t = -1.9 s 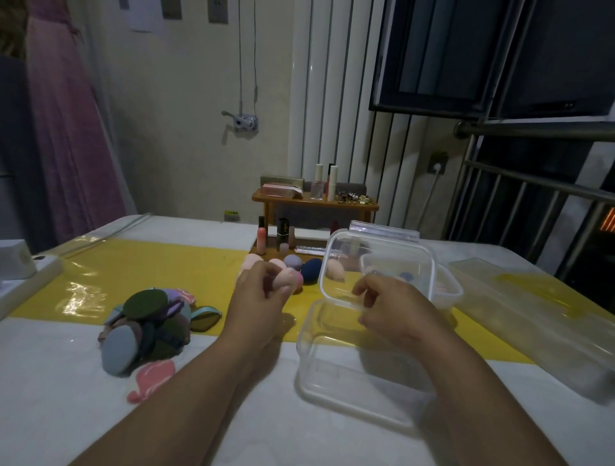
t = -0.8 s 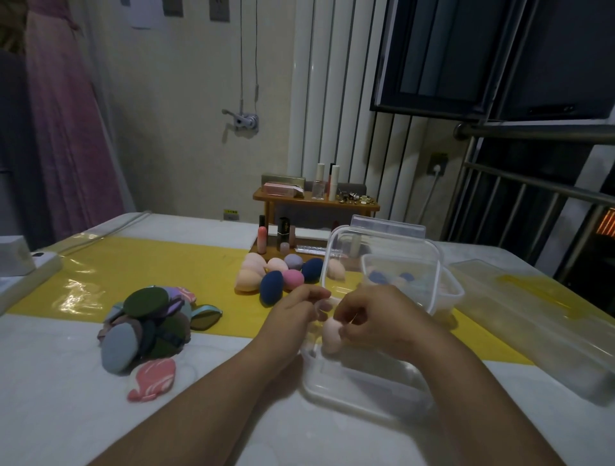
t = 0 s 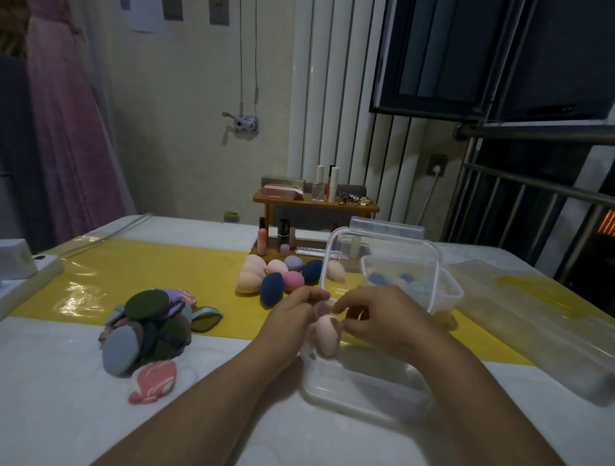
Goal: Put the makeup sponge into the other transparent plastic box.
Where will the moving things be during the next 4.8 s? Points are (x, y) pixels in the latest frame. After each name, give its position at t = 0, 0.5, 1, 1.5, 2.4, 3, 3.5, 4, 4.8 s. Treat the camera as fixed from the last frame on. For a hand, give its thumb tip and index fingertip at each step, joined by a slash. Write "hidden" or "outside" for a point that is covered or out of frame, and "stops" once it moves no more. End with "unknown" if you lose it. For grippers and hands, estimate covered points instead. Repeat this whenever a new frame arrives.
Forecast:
navy teardrop makeup sponge: (272, 289) (272, 289) (273, 282) (309, 282) (365, 312) (353, 340) stops
left hand: (322, 313)/(333, 298) (299, 301)/(309, 286) (269, 307)/(281, 286) (294, 285)/(303, 272) (322, 302)/(330, 302) (325, 305)/(330, 303) (324, 303)/(330, 302) (278, 292)/(273, 272) (271, 274)/(264, 265)
right hand: (337, 317)/(328, 307) (360, 308)/(343, 296) (363, 310)/(343, 295) (355, 299)/(340, 284) (369, 314)/(366, 293) (353, 338)/(358, 329) (363, 331)/(375, 326) (366, 304)/(351, 300) (371, 304)/(353, 298)

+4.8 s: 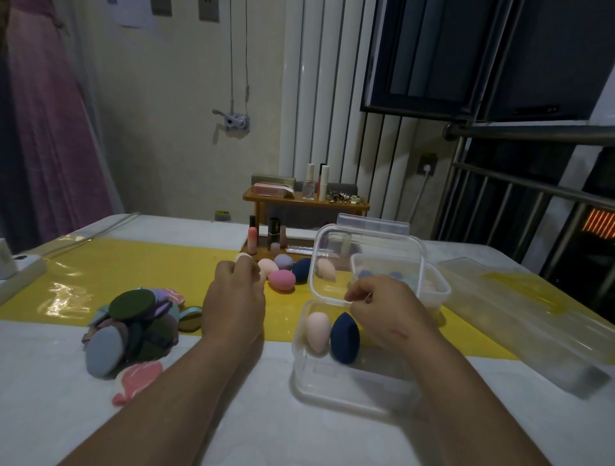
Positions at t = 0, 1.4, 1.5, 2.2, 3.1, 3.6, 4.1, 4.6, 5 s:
hot pink makeup sponge: (282, 280) (282, 280) (282, 280) (282, 280) (282, 280) (286, 284) (303, 263) (340, 296) (399, 305)
left hand: (260, 272)/(253, 264) (313, 306)/(321, 288) (312, 308)/(321, 289) (314, 309)/(321, 289) (288, 299)/(284, 277) (271, 292)/(280, 274) (303, 265)/(295, 262) (337, 296)/(336, 291) (312, 301)/(329, 288)
right hand: (360, 301)/(342, 296) (378, 350)/(378, 319) (374, 350)/(380, 326) (375, 342)/(374, 324) (359, 304)/(343, 297) (371, 298)/(351, 297) (371, 316)/(348, 299) (342, 292)/(341, 277) (397, 296)/(401, 293)

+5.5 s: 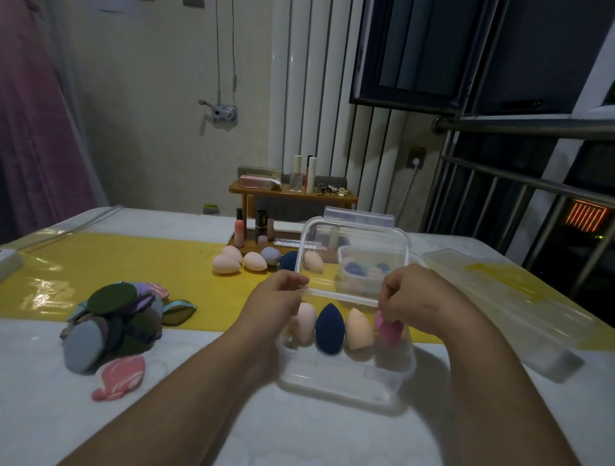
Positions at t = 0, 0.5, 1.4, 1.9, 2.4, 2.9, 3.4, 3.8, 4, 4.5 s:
hot pink makeup sponge: (389, 328) (385, 338) (385, 335) (380, 342) stops
pale pink teardrop makeup sponge: (226, 264) (226, 264) (226, 264) (226, 264) (226, 264) (238, 262) (250, 261) (314, 286) (316, 301) (303, 337)
left hand: (298, 296)/(310, 280) (295, 302)/(311, 280) (294, 302)/(309, 281) (292, 300)/(309, 281) (260, 285)/(259, 262) (231, 274)/(228, 261) (254, 262)/(243, 256) (317, 293)/(304, 288) (285, 295)/(297, 289) (288, 304)/(298, 297)
right hand: (392, 326)/(385, 317) (386, 332)/(387, 310) (379, 316)/(379, 307) (363, 284)/(360, 289) (339, 294)/(326, 288) (342, 295)/(326, 288) (340, 293)/(326, 285) (320, 273)/(316, 267) (319, 288)/(321, 281) (301, 328)/(304, 327)

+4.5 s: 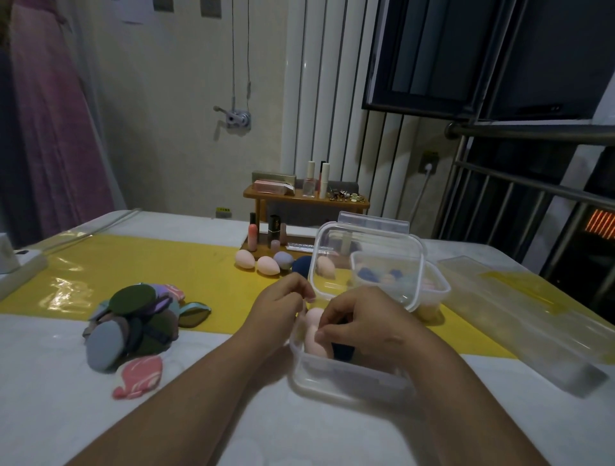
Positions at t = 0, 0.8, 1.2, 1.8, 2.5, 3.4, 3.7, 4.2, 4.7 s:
pale pink pointed makeup sponge: (267, 266) (267, 266) (267, 266) (267, 266) (279, 272) (350, 337) (344, 348) stops
left hand: (301, 309)/(311, 301) (302, 306)/(311, 301) (300, 308)/(311, 301) (261, 278)/(270, 253) (275, 270)/(267, 268) (304, 297)/(322, 282) stops
right hand: (315, 333)/(318, 332) (315, 337)/(323, 342) (333, 297)/(329, 303) (346, 302)/(338, 307) (349, 303)/(340, 304) (346, 322)/(347, 317) (342, 339)/(348, 322) (338, 340)/(336, 327) (336, 337)/(337, 333)

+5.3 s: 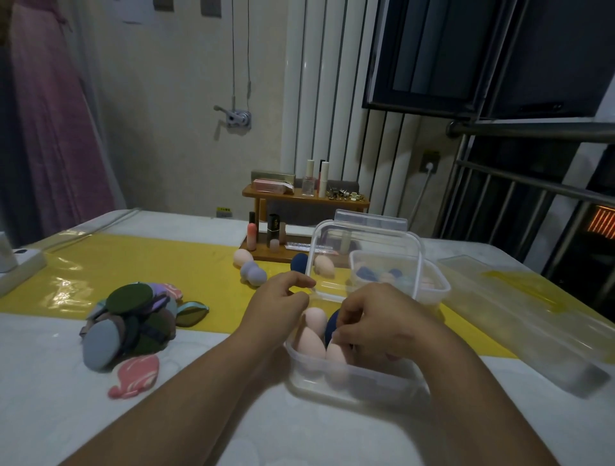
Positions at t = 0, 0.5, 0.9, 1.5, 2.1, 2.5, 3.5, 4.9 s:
lavender gourd-shaped makeup sponge: (254, 274) (254, 274) (256, 271) (258, 267) (327, 282) (351, 299) (368, 350) (373, 359)
left hand: (304, 299)/(321, 283) (305, 296)/(306, 285) (258, 293)/(267, 258) (256, 283)/(262, 276) (324, 279)/(323, 257) (312, 301)/(322, 284) (303, 309)/(322, 289) (303, 310)/(323, 290)
right hand: (330, 329)/(336, 330) (347, 293)/(337, 294) (352, 298)/(337, 292) (350, 297)/(336, 291) (334, 271)/(332, 262) (356, 297)/(342, 275) (369, 363)/(373, 338) (364, 353)/(343, 342)

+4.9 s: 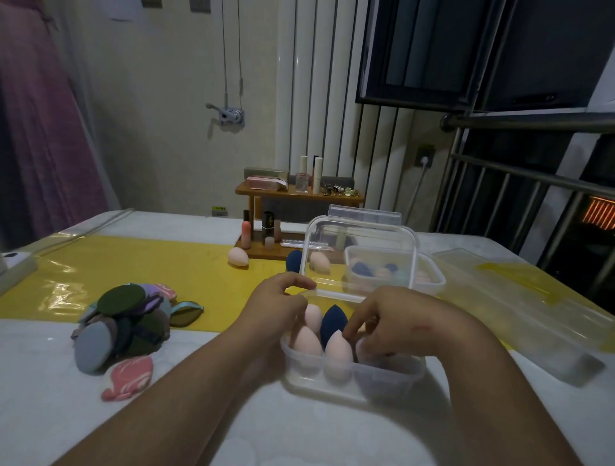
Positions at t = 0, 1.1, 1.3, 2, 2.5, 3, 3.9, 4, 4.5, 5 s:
lavender gourd-shaped makeup sponge: (369, 355) (379, 363) (379, 363) (379, 363) (379, 363) (379, 363) (374, 350) (371, 348) (369, 350) hidden
navy angled makeup sponge: (294, 261) (294, 261) (294, 261) (294, 261) (273, 255) (338, 282) (404, 321) (402, 333) (395, 354) (392, 363)
left hand: (298, 307)/(318, 286) (299, 307)/(317, 287) (297, 293)/(301, 279) (308, 274)/(304, 255) (274, 252)/(271, 240) (333, 279)/(334, 256) (358, 336)/(383, 348) (359, 330)/(381, 342) (363, 330)/(375, 336) (361, 338)/(384, 339)
right hand: (359, 349)/(339, 338) (340, 296)/(348, 303) (341, 291)/(331, 294) (359, 293)/(336, 286) (358, 290)/(337, 287) (335, 287)/(341, 262) (390, 303)/(407, 294) (391, 316)/(405, 306) (393, 349)/(391, 337) (380, 334)/(372, 326)

